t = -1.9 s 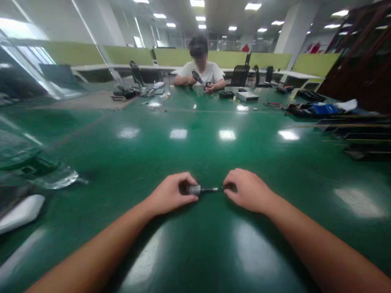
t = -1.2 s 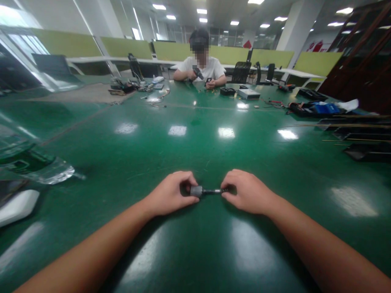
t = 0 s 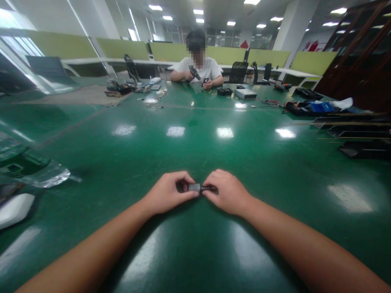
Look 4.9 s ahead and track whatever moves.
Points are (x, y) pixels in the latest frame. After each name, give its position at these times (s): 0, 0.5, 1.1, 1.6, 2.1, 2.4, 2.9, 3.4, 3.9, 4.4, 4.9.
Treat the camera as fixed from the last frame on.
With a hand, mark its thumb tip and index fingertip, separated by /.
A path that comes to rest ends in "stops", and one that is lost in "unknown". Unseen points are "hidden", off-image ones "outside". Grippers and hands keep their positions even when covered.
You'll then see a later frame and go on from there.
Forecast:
small black metal piece: (210, 188) (210, 188) (212, 189) (213, 188) (216, 188) (217, 188) (221, 187) (223, 185) (222, 187) (210, 189) (209, 189)
right hand: (204, 193)/(204, 190) (205, 193)/(205, 190) (206, 193)/(206, 190) (209, 192)/(209, 190) (211, 192)/(211, 191) (212, 192)/(212, 190) (215, 191)/(215, 189) (219, 189)/(218, 187) (215, 192)/(215, 191) (205, 193)/(205, 192) (203, 194)/(203, 192)

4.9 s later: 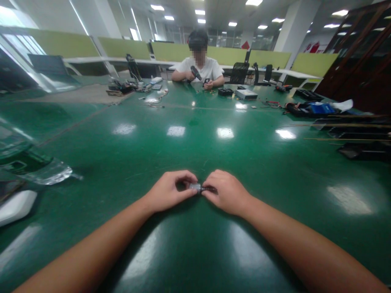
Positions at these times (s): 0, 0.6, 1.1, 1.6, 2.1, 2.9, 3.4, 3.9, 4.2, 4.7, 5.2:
small black metal piece: (209, 188) (210, 188) (211, 188) (212, 188) (213, 188) (217, 187) (219, 187) (221, 186) (224, 185) (222, 186) (212, 188)
right hand: (203, 193)/(203, 191) (204, 193)/(204, 190) (205, 192)/(206, 190) (206, 192)/(206, 190) (208, 192)/(208, 189) (211, 192)/(212, 190) (214, 191)/(214, 189) (215, 190)/(215, 188) (220, 190)/(219, 188) (217, 190)/(217, 189) (206, 193)/(206, 191)

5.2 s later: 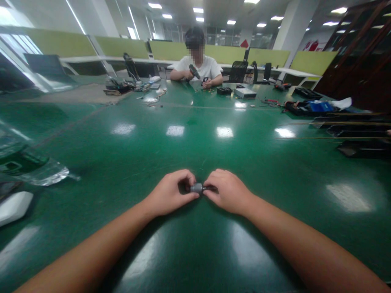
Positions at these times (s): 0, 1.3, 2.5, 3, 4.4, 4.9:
small black metal piece: (210, 188) (210, 190) (214, 189) (214, 188) (218, 186) (227, 184)
right hand: (204, 193)/(204, 191) (205, 195)/(206, 192) (209, 194)/(209, 192) (209, 192)/(210, 190) (213, 190)/(213, 188) (222, 187)/(222, 186)

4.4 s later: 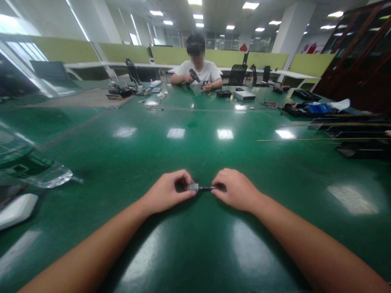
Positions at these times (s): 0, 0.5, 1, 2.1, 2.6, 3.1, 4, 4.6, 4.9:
small black metal piece: (218, 187) (226, 185) (209, 189) (206, 190) (207, 190) (207, 190) (211, 191) (213, 190) (216, 191)
right hand: (213, 191)/(213, 189) (222, 188)/(221, 187) (204, 194)/(205, 192) (202, 195)/(201, 192) (202, 195)/(202, 193) (203, 195)/(202, 193) (206, 195)/(207, 193) (209, 195)/(209, 193) (211, 193)/(211, 192)

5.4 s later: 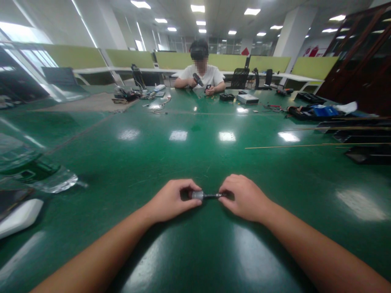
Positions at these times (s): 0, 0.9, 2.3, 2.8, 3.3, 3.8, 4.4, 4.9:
small black metal piece: (226, 195) (218, 195) (213, 198) (213, 200) (214, 198) (216, 198) (218, 198) (220, 198)
left hand: (201, 203)/(202, 196) (202, 202)/(202, 195) (202, 199)/(192, 200) stops
right hand: (221, 198)/(221, 197) (211, 201)/(212, 199) (208, 203)/(209, 201) (209, 204)/(208, 201) (209, 204)/(209, 201) (211, 203)/(211, 201) (213, 203)/(214, 201) (216, 203)/(216, 201)

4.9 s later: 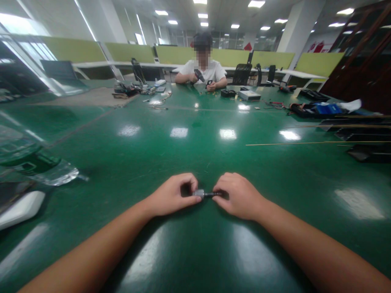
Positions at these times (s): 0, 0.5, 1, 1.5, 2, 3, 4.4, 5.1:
small black metal piece: (220, 194) (223, 193) (225, 192) (227, 192) (231, 191) (214, 195) (216, 195) (218, 195)
right hand: (215, 198)/(215, 196) (218, 197)/(218, 196) (220, 197)/(220, 196) (224, 196)/(222, 195) (228, 195)/(227, 193) (209, 200)/(209, 197) (211, 199)/(211, 197) (214, 199)/(213, 197)

